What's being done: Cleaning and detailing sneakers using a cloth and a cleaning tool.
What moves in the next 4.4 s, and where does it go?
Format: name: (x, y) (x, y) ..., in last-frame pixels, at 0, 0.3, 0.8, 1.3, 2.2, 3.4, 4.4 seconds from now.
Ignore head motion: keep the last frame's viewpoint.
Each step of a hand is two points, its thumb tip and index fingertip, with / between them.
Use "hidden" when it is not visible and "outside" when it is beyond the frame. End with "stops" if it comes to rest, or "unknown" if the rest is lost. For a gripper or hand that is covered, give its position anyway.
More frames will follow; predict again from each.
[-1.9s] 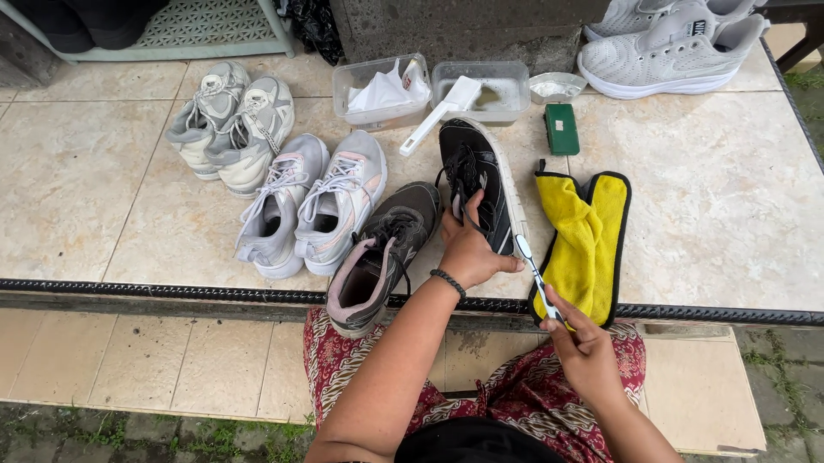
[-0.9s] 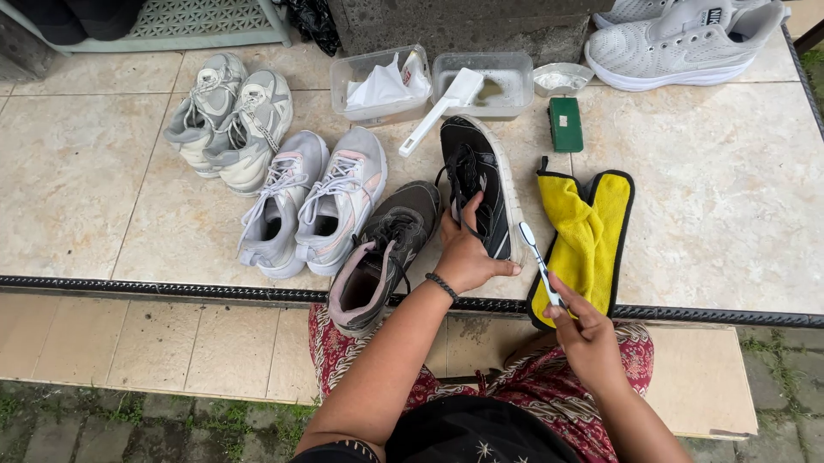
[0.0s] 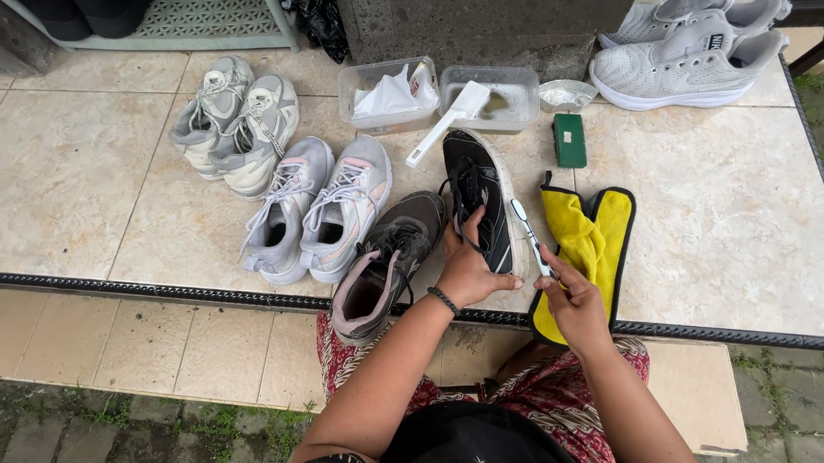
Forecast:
white and black toothbrush: (532, 238) (542, 273) (523, 218) (524, 200) (536, 142) (486, 144) (486, 144)
yellow and grey cloth: (588, 251) (588, 251) (588, 251) (588, 251) (588, 251) (573, 281) (521, 298)
left hand: (524, 284)/(480, 202) (523, 285)/(479, 203) (521, 283)/(478, 203) (522, 283)/(478, 203) (503, 267)/(476, 211) stops
right hand: (546, 276)/(546, 242) (560, 313)/(557, 276) (543, 251)/(540, 220) (540, 235)/(536, 203) (541, 178)/(546, 158) (629, 224)/(615, 233) (510, 202)/(517, 208)

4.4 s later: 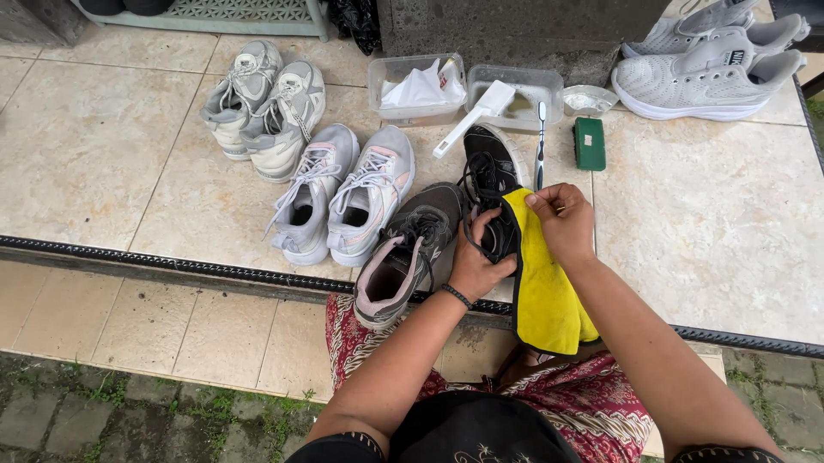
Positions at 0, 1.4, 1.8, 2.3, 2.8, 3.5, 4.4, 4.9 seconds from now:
black sneaker with white sole: (493, 184) (492, 201) (491, 200) (489, 197) (491, 200) (494, 197) (502, 194) (499, 192)
yellow and grey cloth: (546, 283) (531, 216) (529, 216) (530, 216) (532, 216) (538, 219) (551, 241) (552, 241)
right hand: (530, 197)/(537, 203) (483, 128)/(478, 128) (494, 125)/(489, 125) (504, 124)/(502, 126) (503, 127)/(506, 128) (512, 132)/(517, 138) (529, 185)/(535, 183) (527, 181)/(530, 176)

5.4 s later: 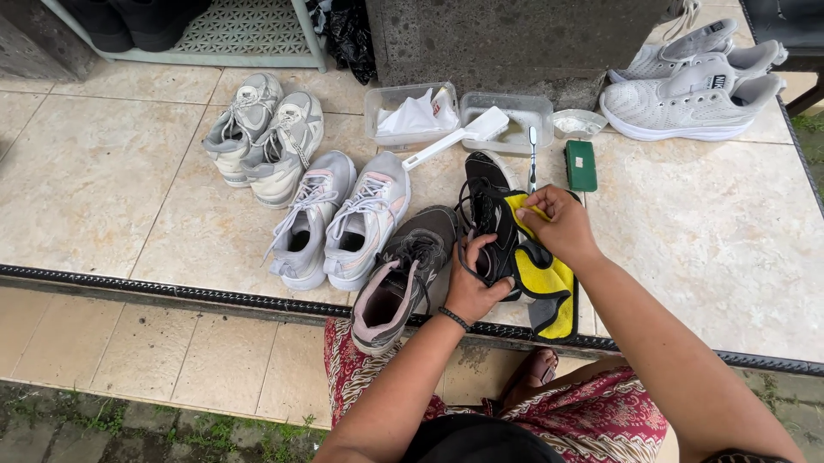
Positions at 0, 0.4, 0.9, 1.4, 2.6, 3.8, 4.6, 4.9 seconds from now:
white and black toothbrush: (532, 161) (532, 161) (532, 161) (532, 161) (523, 166) (513, 133) (521, 133) (515, 147)
yellow and grey cloth: (546, 270) (558, 274) (557, 278) (556, 291) (537, 284) stops
right hand: (520, 216)/(524, 207) (531, 246)/(531, 240) (538, 262)/(536, 255) (573, 266)/(568, 257) (522, 203)/(541, 192) (534, 150)/(536, 143) (540, 152)/(543, 146) (542, 174)/(548, 168)

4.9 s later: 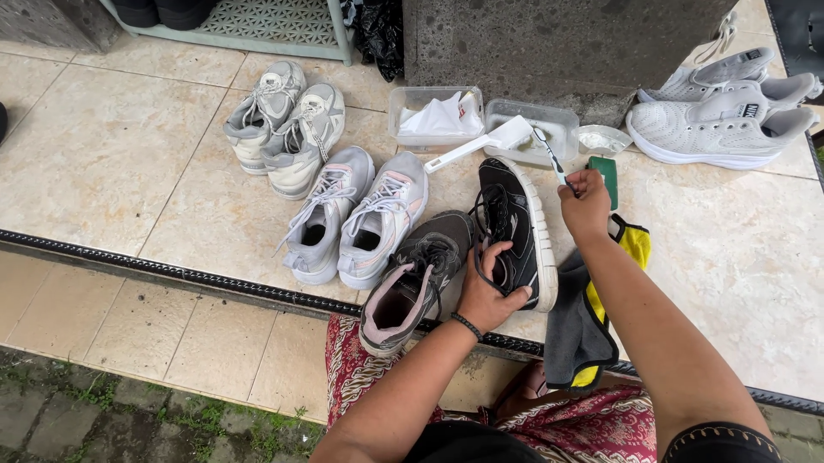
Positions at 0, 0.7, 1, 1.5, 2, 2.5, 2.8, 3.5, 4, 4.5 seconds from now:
black sneaker with white sole: (516, 229) (518, 225) (517, 227) (508, 216) stops
white and black toothbrush: (554, 159) (562, 162) (561, 171) (585, 272) (561, 279) (566, 286) (567, 295) (574, 298) (579, 295) (572, 300)
left hand: (530, 289)/(510, 241) (533, 284)/(511, 237) (532, 286)/(511, 239) (530, 269)/(503, 229) (531, 261)/(505, 222) stops
right hand: (566, 188)/(573, 182) (570, 197)/(575, 187) (568, 204)/(575, 194) (581, 314)/(591, 286) (568, 312)/(567, 295) (577, 320)/(575, 303) (577, 333)/(575, 313) (581, 338)/(580, 319) stops

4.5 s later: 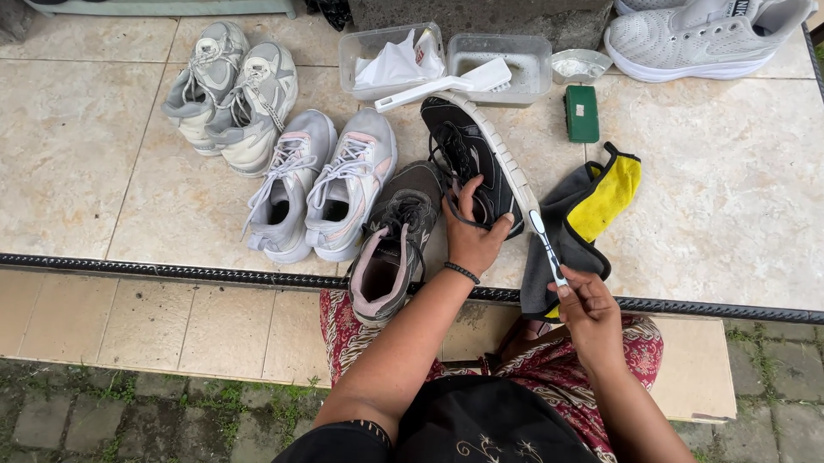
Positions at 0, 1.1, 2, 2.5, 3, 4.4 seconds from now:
white and black toothbrush: (547, 248) (548, 246) (547, 239) (552, 233) (544, 223) (561, 232)
right hand: (563, 286)/(560, 268) (566, 286)/(562, 267) (561, 277)/(560, 259) (566, 272)/(565, 254) (558, 260)/(556, 242) (573, 273)/(573, 254)

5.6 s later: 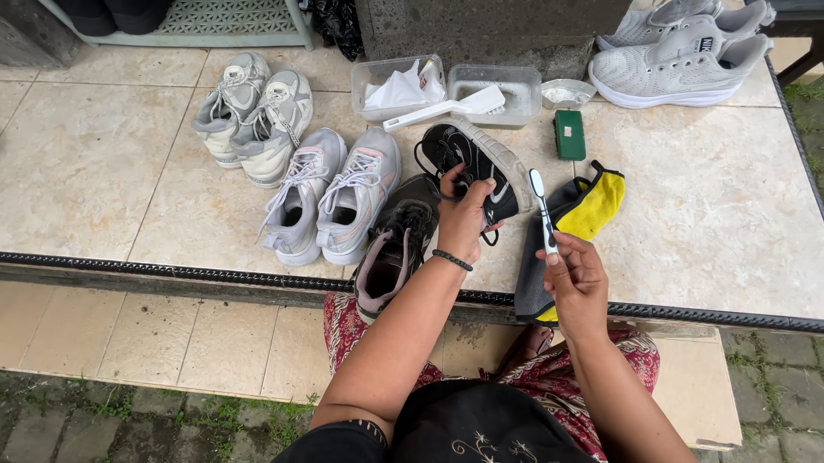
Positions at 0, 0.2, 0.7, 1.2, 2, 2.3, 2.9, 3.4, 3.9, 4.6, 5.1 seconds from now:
black sneaker with white sole: (479, 167) (475, 166) (474, 162) (473, 164) (474, 161) (475, 162) (482, 172) (485, 178) (491, 184) stops
white and black toothbrush: (545, 213) (541, 226) (540, 239) (534, 219) (539, 227) (531, 211) (547, 233) (548, 223) (552, 240) (548, 254) (552, 259)
left hand: (493, 179)/(469, 166) (488, 177)/(465, 166) (486, 173)/(464, 162) (482, 174)/(461, 159) (502, 206)/(478, 150) (504, 214)/(489, 158) (520, 230)/(506, 179) (520, 242)/(512, 192) (519, 256)/(523, 206) (513, 266)/(525, 228) (514, 266)/(528, 229)
right hand: (553, 253)/(556, 235) (552, 265)/(554, 246) (552, 276)/(553, 258) (542, 257)/(546, 238) (551, 266)/(551, 243) (540, 253)/(543, 223) (558, 276)/(561, 248) (557, 264)/(560, 235) (562, 282)/(564, 251) (558, 292)/(558, 264) (560, 297)/(560, 268)

